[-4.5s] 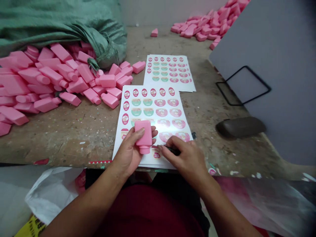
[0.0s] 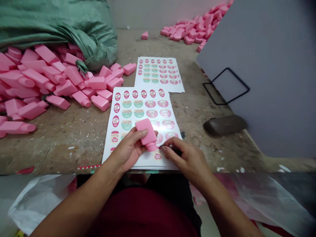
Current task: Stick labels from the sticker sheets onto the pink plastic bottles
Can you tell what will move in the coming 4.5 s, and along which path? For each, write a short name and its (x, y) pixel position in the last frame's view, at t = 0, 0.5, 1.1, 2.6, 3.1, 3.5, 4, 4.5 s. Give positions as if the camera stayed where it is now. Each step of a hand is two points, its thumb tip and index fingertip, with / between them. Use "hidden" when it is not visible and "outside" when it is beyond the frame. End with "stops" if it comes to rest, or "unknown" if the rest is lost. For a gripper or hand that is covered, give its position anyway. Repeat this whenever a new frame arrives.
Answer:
pink plastic bottle: (147, 134) (147, 133) (145, 134) (140, 157) hidden hidden hidden hidden
pink plastic bottle: (16, 127) (16, 127) (16, 127) (16, 127) outside (16, 121) (173, 147) (165, 137)
black hand tool: (173, 150) (172, 151) (190, 149) (168, 144) (177, 143) (184, 142) (195, 143) (192, 150)
pink and cream label: (157, 155) (157, 155) (168, 153) (143, 155) hidden hidden hidden hidden
left hand: (147, 131)/(149, 127) (147, 129)/(150, 127) (147, 130)/(147, 126) (152, 168)/(144, 143) (9, 138)/(16, 125) (45, 121)/(22, 125) (176, 157)/(177, 133) (175, 136)/(155, 116)
right hand: (165, 147)/(164, 149) (165, 147)/(165, 149) (174, 144)/(183, 154) (158, 147)/(161, 140) unknown

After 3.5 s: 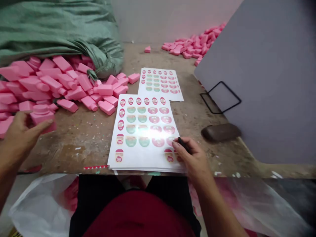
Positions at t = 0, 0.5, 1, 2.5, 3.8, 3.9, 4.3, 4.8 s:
pink plastic bottle: (43, 120) (172, 148) (163, 140) (167, 134) (163, 132) stops
black hand tool: (184, 145) (193, 145) (191, 153) (187, 155) (184, 155) stops
left hand: (58, 121)/(39, 124) (177, 157)/(177, 136) (176, 139)/(158, 121) (171, 128)/(168, 125) (164, 127)/(165, 124) stops
right hand: (173, 142)/(174, 143) (186, 144)/(180, 142) (184, 149)/(177, 146) (178, 152)/(175, 152) stops

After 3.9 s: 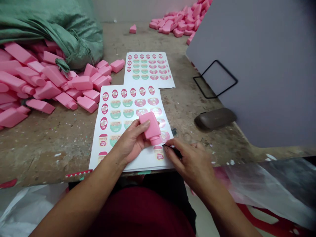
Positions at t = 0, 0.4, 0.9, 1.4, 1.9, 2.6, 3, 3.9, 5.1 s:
pink plastic bottle: (151, 128) (151, 128) (151, 129) (148, 129) (148, 129) (156, 144) (149, 158) (146, 158) (26, 223)
black hand tool: (174, 151) (174, 151) (175, 150) (175, 150) (177, 153) (204, 149) (177, 154) (168, 153) hidden
pink and cream label: (159, 154) (159, 154) (159, 154) (159, 154) (159, 154) (177, 153) (154, 161) (150, 159) hidden
left hand: (149, 122)/(152, 118) (150, 122)/(152, 118) (151, 122)/(152, 118) (148, 121)/(150, 119) (148, 121)/(149, 118) (162, 135)/(156, 126) (138, 135)/(148, 132) (152, 149)/(145, 133) (37, 226)/(46, 186)
right hand: (167, 146)/(166, 149) (167, 145)/(166, 150) (167, 147)/(165, 148) (168, 147)/(166, 147) (167, 149)/(163, 144) (179, 145)/(183, 146) (158, 154)/(165, 142) (156, 148)/(156, 141) unknown

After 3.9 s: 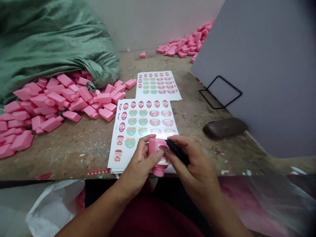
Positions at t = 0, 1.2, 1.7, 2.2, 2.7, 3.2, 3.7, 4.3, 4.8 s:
pink plastic bottle: (159, 156) (64, 202) hidden hidden hidden hidden hidden hidden hidden
pink plastic bottle: (22, 141) (22, 141) (46, 136) (76, 130) (168, 138) (167, 138) (171, 138) (170, 138) (166, 136)
black hand tool: (177, 152) hidden (176, 134) (185, 142) (195, 157) (193, 156) (193, 156) (193, 156) (190, 161)
left hand: (163, 148)/(157, 137) (74, 205)/(77, 177) unknown

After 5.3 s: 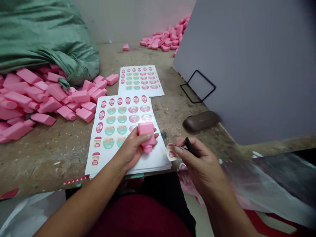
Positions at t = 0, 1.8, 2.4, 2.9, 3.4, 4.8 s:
pink plastic bottle: (147, 136) (84, 181) hidden hidden hidden hidden
pink plastic bottle: hidden hidden hidden (1, 153) (95, 135) (102, 138)
black hand tool: (191, 147) hidden hidden (136, 154) (124, 156) (122, 158)
pink and cream label: (172, 152) (84, 186) hidden hidden hidden hidden
left hand: (155, 134)/(152, 127) (83, 207)/(91, 170) unknown

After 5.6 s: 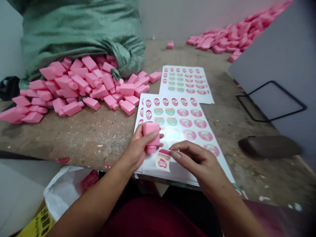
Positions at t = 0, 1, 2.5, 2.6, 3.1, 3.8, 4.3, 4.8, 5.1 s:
pink plastic bottle: (152, 136) (163, 152) (155, 158) (155, 158) (155, 154) (158, 159) (158, 155) (163, 165) (164, 164)
black hand tool: (190, 157) (194, 151) (180, 158) (180, 157) (182, 157) (190, 157) (184, 157) (182, 168) (189, 161)
pink and cream label: (163, 160) (164, 152) (154, 156) (154, 156) (157, 157) (158, 158) (159, 161) (160, 163) (164, 166)
left hand: (159, 132)/(153, 125) (163, 136)/(164, 133) (151, 140)/(154, 140) (153, 141)/(154, 139) (158, 148)/(151, 136) (156, 143)/(155, 140) (163, 153)/(156, 138) (158, 145)/(160, 143) (165, 150)/(162, 143)
right hand: (171, 151)/(171, 155) (172, 144)/(172, 152) (168, 152)/(168, 152) (169, 151)/(167, 151) (168, 150)/(169, 157) (178, 154)/(179, 158) (170, 153)/(168, 155) (175, 163)/(170, 158) (171, 159)/(173, 162)

